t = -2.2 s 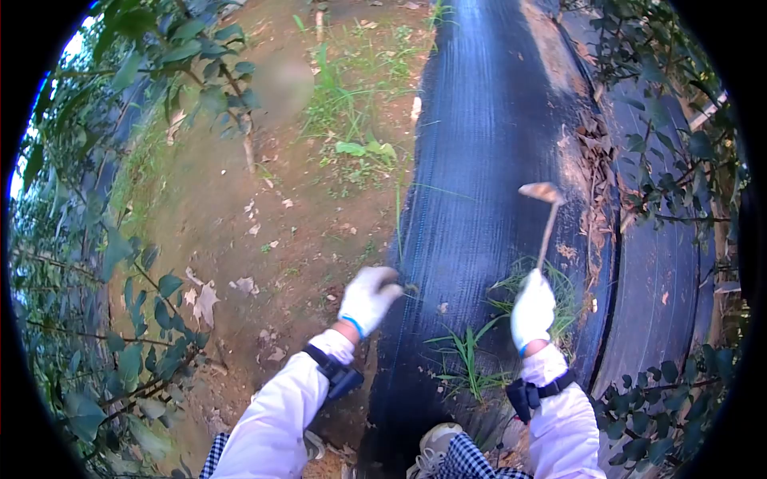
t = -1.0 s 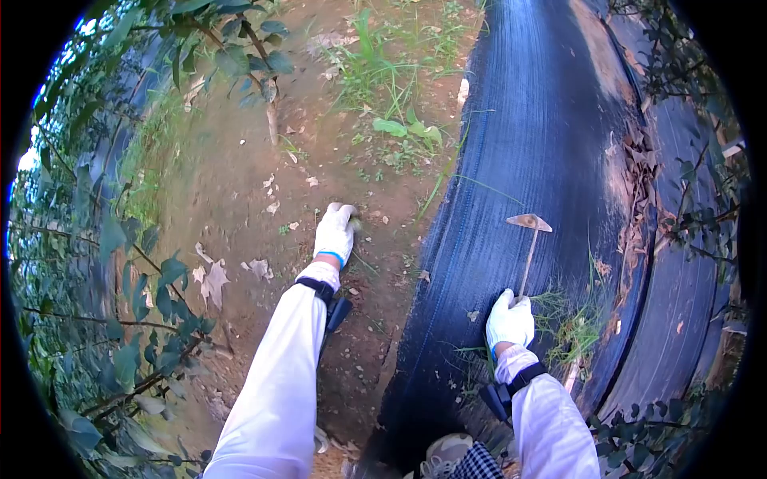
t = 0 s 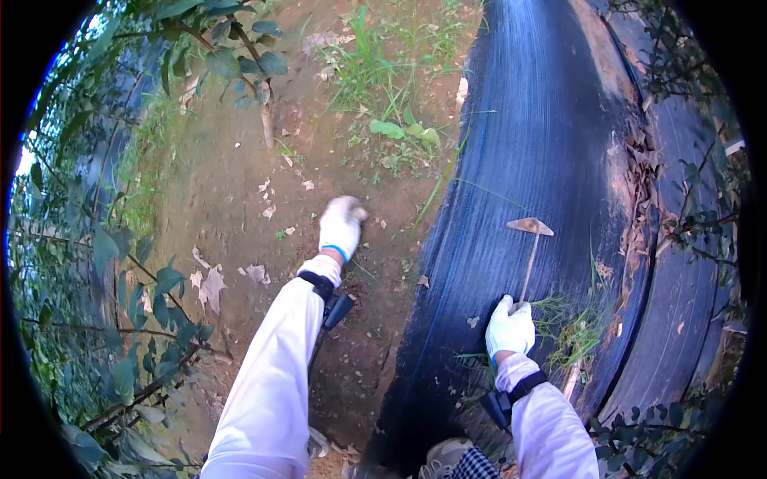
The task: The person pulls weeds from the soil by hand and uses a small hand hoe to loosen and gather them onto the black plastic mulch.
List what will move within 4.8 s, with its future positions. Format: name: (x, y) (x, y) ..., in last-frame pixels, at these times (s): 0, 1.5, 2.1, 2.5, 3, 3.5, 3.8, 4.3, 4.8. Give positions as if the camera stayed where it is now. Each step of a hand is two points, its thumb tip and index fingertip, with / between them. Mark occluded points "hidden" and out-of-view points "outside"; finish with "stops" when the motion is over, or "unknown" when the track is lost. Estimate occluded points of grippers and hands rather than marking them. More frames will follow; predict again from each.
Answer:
left hand: (362, 212)/(356, 203) (417, 254)/(410, 236) (353, 260)/(353, 250) (392, 255)/(387, 246) (394, 287)/(389, 279) (276, 245)/(270, 241) (270, 235)/(265, 228) (274, 258)/(268, 250) (290, 255)/(285, 245)

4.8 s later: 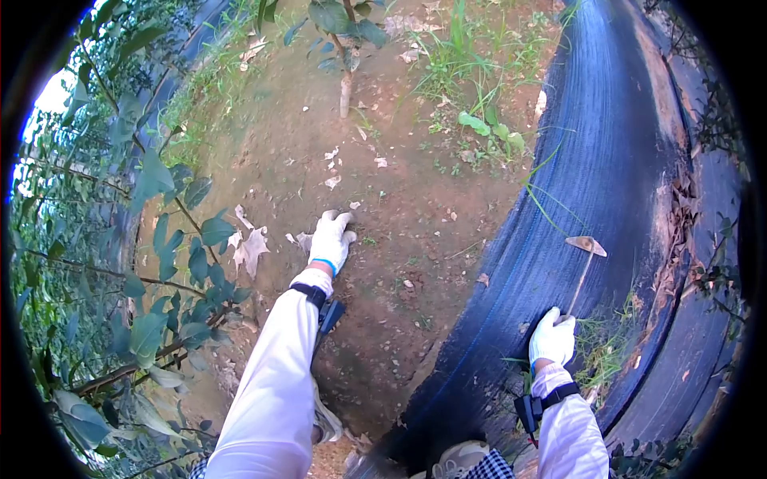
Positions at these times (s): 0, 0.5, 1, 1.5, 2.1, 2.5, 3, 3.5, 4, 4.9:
small hand hoe: (582, 277) (582, 278) (582, 278) (580, 278) (580, 280) (628, 304) (624, 279) (616, 274) stops
left hand: (350, 229)/(347, 219) (365, 239)/(362, 231) (367, 286)/(364, 277) (370, 299)/(366, 290) (445, 302)/(434, 286) (665, 86)/(627, 38) (421, 162)/(410, 145) (379, 142)/(364, 132) (395, 113)/(389, 102) (432, 105)/(423, 83)
right hand: (557, 309)/(559, 321) (557, 309)/(559, 321) (557, 309)/(559, 321) (556, 309)/(557, 323) (561, 310)/(560, 322) (614, 330)/(600, 337) (602, 300)/(594, 314) (585, 276)/(581, 296) (585, 281)/(582, 300) (583, 282)/(582, 300)

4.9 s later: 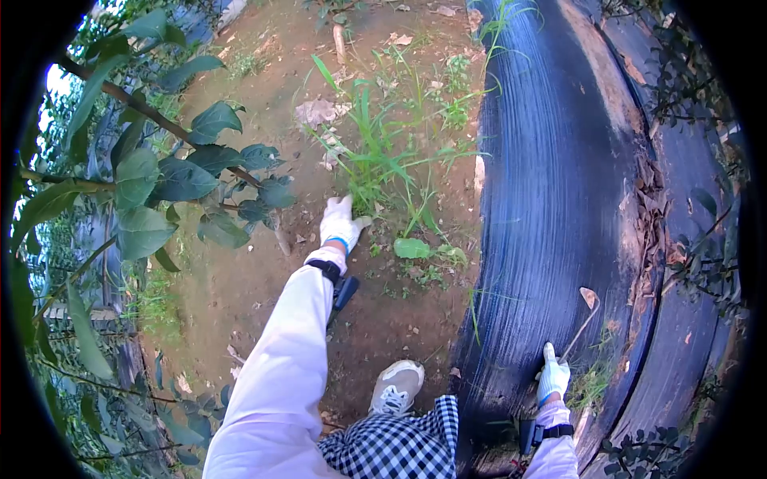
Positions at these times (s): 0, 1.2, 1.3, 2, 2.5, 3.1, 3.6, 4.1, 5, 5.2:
large bunch of grassy weeds: (370, 171) (368, 168) (339, 188) (365, 150) (372, 152) (372, 144) (371, 140) (417, 161) (404, 208) (429, 216)
left hand: (366, 221)/(351, 197) (374, 194)/(367, 193) (349, 200)/(344, 200) (346, 160)/(342, 147) (368, 174)/(367, 162) (359, 160)/(354, 150) (376, 158)/(373, 148) (392, 172)/(391, 165) (385, 236)/(387, 218) (406, 235)/(407, 222)

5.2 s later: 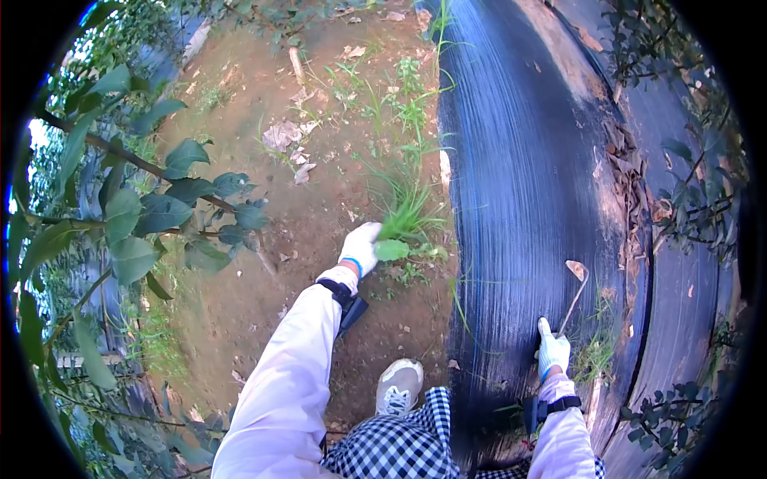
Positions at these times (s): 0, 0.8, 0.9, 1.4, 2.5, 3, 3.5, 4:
small hand hoe: (574, 304) (573, 310) (574, 311) (573, 312) (633, 302) (566, 311) stops
large bunch of grassy weeds: (403, 217) (392, 220) (395, 220) (401, 210) (512, 229) (582, 272) stops
left hand: (382, 238)/(382, 225) (362, 253)/(362, 227) (368, 255)/(365, 230) (403, 250)/(406, 237) (518, 289)/(518, 261) (407, 241)/(401, 225) (386, 219)/(384, 210) (420, 209)/(418, 202)
right hand: (544, 320)/(546, 338) (542, 327)/(542, 346) (541, 327)/(541, 346) (542, 327)/(540, 346) (608, 321)/(588, 333) (544, 329)/(533, 345) stops

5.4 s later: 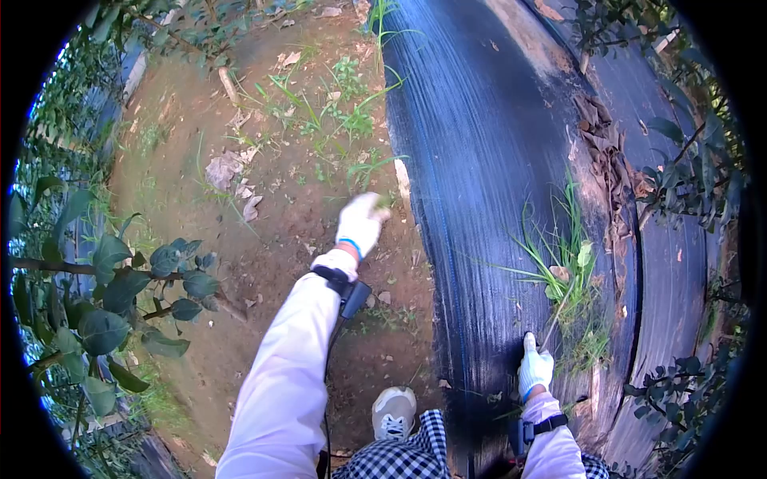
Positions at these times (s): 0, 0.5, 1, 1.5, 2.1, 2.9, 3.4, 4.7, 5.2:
small hand hoe: (557, 313) (558, 313) (557, 314) (557, 313) (557, 312) (557, 312) (557, 313) (579, 304) (592, 323)
small tuft of grassy weeds: (366, 170) (357, 160) (408, 182) (443, 266) (352, 285) (370, 312) (374, 292) (419, 294) hidden
left hand: (381, 210)/(376, 202) (364, 180)/(352, 168) (390, 195)/(390, 177) (416, 272)/(419, 258) (362, 304)/(362, 289) (360, 309)/(360, 292) (368, 292)/(361, 281) (449, 311)/(447, 287) (413, 324)/(416, 309)
right hand: (529, 336)/(528, 353) (530, 337)/(525, 355) (529, 337)/(525, 355) (529, 336)/(527, 355) (528, 336)/(524, 353) (529, 335)/(527, 353) (529, 335)/(527, 353) (554, 333)/(550, 348) (601, 362)/(608, 372)

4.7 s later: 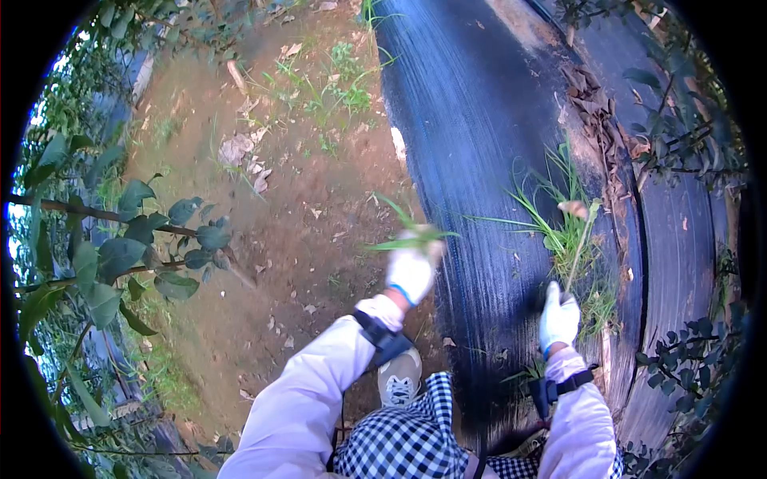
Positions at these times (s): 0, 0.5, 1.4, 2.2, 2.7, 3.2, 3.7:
small hand hoe: (578, 253) (592, 269) (568, 280) (576, 270) (586, 270) (634, 263) (652, 237)
left hand: (445, 257)/(442, 234) (414, 277)/(416, 262) (412, 278)/(415, 265) (354, 264)/(351, 251) (380, 286)/(379, 272) (423, 288)/(425, 277) (511, 213)/(517, 183)
right hand: (554, 283)/(553, 301) (605, 310)/(615, 322) (585, 323)/(592, 334) (588, 314)/(594, 326) (595, 315)/(600, 327) (643, 311)/(648, 329) (674, 291)/(681, 305)

